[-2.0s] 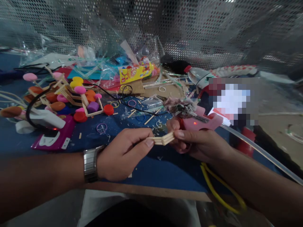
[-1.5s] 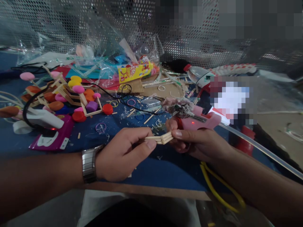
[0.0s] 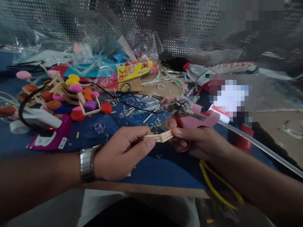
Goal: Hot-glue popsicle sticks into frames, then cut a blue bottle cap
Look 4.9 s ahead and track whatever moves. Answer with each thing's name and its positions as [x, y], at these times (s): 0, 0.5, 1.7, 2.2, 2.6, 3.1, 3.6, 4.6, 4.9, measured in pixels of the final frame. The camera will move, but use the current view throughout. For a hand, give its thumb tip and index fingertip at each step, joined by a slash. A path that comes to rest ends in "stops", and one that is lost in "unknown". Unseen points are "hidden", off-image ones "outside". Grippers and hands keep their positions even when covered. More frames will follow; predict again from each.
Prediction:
L-shaped wooden stick frame piece: [160, 137] [160, 138] [160, 140] [160, 140] [160, 141] [160, 141] [160, 141] [160, 142] [160, 144]
left hand: [158, 137]/[141, 152] [158, 137]/[141, 152] [157, 140]/[141, 153] [157, 140]/[141, 154] [157, 141]/[141, 154] [158, 141]/[141, 154] [159, 141]/[141, 155] [159, 141]/[142, 155] [160, 143]/[142, 156]
right hand: [171, 131]/[174, 132] [170, 131]/[174, 132] [167, 135]/[172, 135] [167, 133]/[171, 135] [169, 135]/[172, 135] [170, 137]/[173, 137] [167, 135]/[171, 135] [169, 136]/[171, 136] [170, 137]/[165, 134]

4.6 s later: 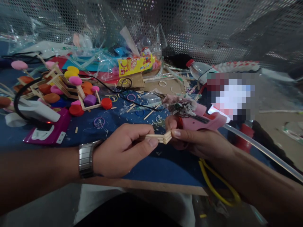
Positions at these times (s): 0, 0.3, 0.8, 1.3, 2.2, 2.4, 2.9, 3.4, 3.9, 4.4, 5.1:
L-shaped wooden stick frame piece: [162, 138] [162, 140] [163, 142] stops
pink hot glue gun: [196, 117] [192, 116] [190, 120] [191, 121] stops
left hand: [161, 137]/[143, 151] [162, 140]/[143, 152] [163, 142]/[145, 153] [162, 144]/[145, 155] [160, 147]/[141, 156] [160, 147]/[141, 157] [160, 148]/[141, 156] [160, 145]/[143, 155] [162, 146]/[146, 155] stops
right hand: [171, 132]/[173, 133] [172, 133]/[166, 131] [169, 139]/[165, 133] [166, 141]/[167, 140] [163, 141]/[159, 126] [163, 142]/[164, 135] [163, 140]/[166, 137] [164, 139]/[164, 138] [165, 142]/[167, 139] [167, 140]/[165, 131] [166, 141]/[158, 120]

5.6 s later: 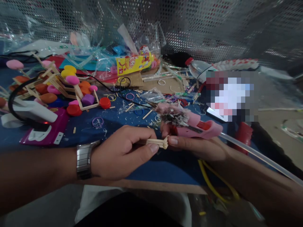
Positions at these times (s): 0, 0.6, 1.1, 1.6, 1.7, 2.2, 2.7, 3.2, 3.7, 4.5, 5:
left hand: [159, 147]/[147, 159] [159, 144]/[149, 157] [160, 152]/[147, 157] [158, 158]/[155, 158] [158, 159]/[157, 156] [155, 155]/[158, 151] [155, 154]/[158, 153] [165, 148]/[150, 160] [165, 150]/[145, 160] [164, 154]/[145, 159] [165, 163]/[144, 161]
right hand: [164, 139]/[153, 108] [165, 139]/[156, 116] [164, 140]/[153, 111] [164, 141]/[153, 114] [164, 140]/[153, 113] [165, 141]/[152, 109] [165, 141]/[156, 112] [163, 141]/[160, 132] [163, 140]/[158, 128] [161, 142]/[164, 137] [160, 147]/[163, 142]

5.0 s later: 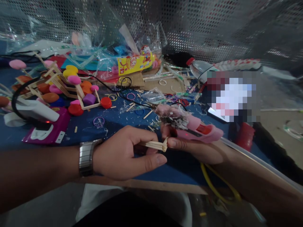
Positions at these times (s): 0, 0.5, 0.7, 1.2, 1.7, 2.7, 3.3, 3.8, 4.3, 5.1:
L-shaped wooden stick frame piece: [160, 146] [159, 145] [159, 145] [158, 146] [158, 146] [158, 147] [158, 146] [158, 140] [157, 130] [158, 131]
pink hot glue gun: [189, 124] [188, 125] [188, 125] [188, 125] [187, 126] [188, 126] [189, 126] [199, 126] [202, 125] [204, 118]
left hand: [166, 162]/[145, 160] [169, 162]/[145, 160] [170, 163]/[144, 159] [170, 161]/[146, 161] [168, 161]/[145, 159] [166, 156]/[142, 159] [166, 155]/[146, 159] [170, 154]/[158, 118] [162, 141]/[155, 107] [161, 141]/[159, 102]
right hand: [162, 146]/[164, 141] [161, 146]/[164, 141] [160, 144]/[163, 142] [161, 145]/[161, 142] [161, 144]/[162, 142] [159, 145]/[160, 140] [161, 146]/[161, 142] [163, 144]/[171, 143] [165, 140]/[168, 133] [166, 143]/[183, 132]

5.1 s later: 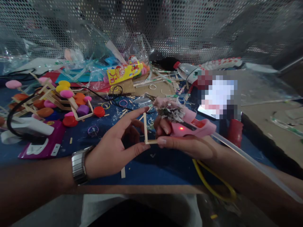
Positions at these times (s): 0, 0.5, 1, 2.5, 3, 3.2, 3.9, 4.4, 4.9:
L-shaped wooden stick frame piece: [147, 136] [147, 135] [150, 145] [160, 150] [157, 146] [157, 147] [159, 147] stops
left hand: [151, 145]/[146, 109] [152, 143]/[149, 128] [152, 141]/[148, 136] [154, 150]/[155, 141] [153, 149]/[160, 138] [154, 148]/[160, 139] [156, 149]/[160, 144] [156, 151]/[163, 143] [156, 153]/[163, 146]
right hand: [153, 148]/[170, 135] [151, 141]/[166, 131] [151, 144]/[162, 134] [158, 145]/[174, 141] [158, 148]/[174, 140] [157, 154]/[175, 141] [158, 148]/[176, 142] [157, 157]/[176, 142] [158, 158]/[177, 143]

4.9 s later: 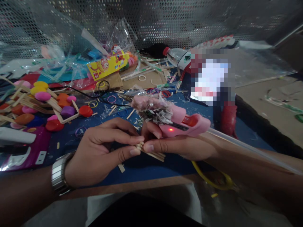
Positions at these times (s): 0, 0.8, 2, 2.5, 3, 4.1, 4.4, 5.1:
L-shaped wooden stick frame piece: [143, 148] [143, 143] [130, 126] [125, 127] [127, 125] [132, 131] [134, 129] [134, 127]
pink hot glue gun: [172, 117] [172, 113] [165, 109] [159, 103] [156, 101] [155, 101] [159, 104] [163, 108]
left hand: [142, 151]/[148, 143] [137, 140]/[140, 135] [128, 120]/[132, 122] [130, 122]/[130, 120] [137, 131]/[131, 121] [138, 138]/[137, 130] [139, 141]/[141, 133] [134, 130]/[137, 128]
right hand: [140, 158]/[162, 138] [139, 146]/[160, 134] [140, 129]/[149, 120] [147, 135]/[143, 112] [145, 131]/[142, 113] [144, 128]/[139, 113] [140, 128]/[143, 119] [143, 135]/[153, 122]

